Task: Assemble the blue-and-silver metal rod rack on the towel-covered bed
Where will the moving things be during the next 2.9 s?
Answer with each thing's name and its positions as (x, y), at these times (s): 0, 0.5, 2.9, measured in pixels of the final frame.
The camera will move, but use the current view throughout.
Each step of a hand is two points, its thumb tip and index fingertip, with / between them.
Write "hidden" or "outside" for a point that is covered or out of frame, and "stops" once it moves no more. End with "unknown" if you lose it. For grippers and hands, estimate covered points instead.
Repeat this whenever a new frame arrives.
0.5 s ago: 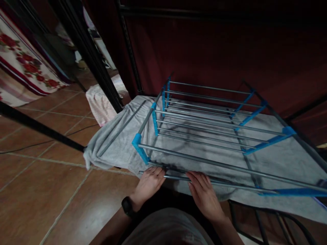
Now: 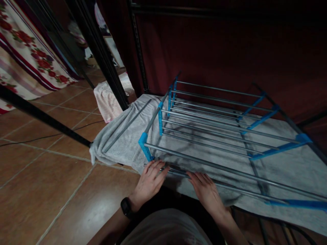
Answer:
left hand: (162, 175)/(168, 170) (140, 152)/(144, 154) unknown
right hand: (191, 181)/(187, 174) (191, 178)/(187, 172) (164, 164)/(161, 161)

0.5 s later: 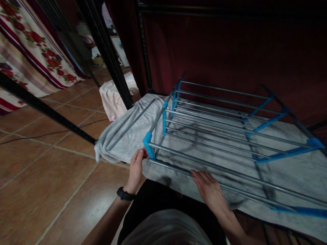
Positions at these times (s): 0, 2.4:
right hand: (194, 179)/(190, 173) (167, 164)/(164, 160)

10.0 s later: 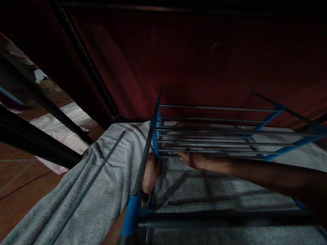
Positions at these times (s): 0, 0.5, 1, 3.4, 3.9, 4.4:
blue-and-silver metal rod rack: (215, 148) (215, 149) (216, 149) (213, 149) (209, 148) (205, 149)

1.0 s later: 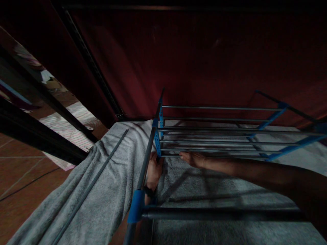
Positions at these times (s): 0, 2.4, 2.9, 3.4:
blue-and-silver metal rod rack: (217, 148) (214, 147) (210, 147) (206, 147)

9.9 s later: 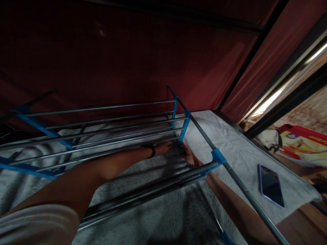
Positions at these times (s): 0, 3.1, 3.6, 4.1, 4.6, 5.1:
blue-and-silver metal rod rack: (125, 150) (136, 166) (117, 185) (102, 199) (106, 196) (101, 208)
left hand: (171, 148)/(175, 148) outside outside outside outside outside

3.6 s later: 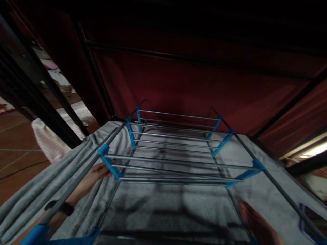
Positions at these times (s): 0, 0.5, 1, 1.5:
left hand: (114, 167)/(114, 166) (110, 170)/(119, 168) (108, 170)/(117, 167) (113, 180)/(117, 174)

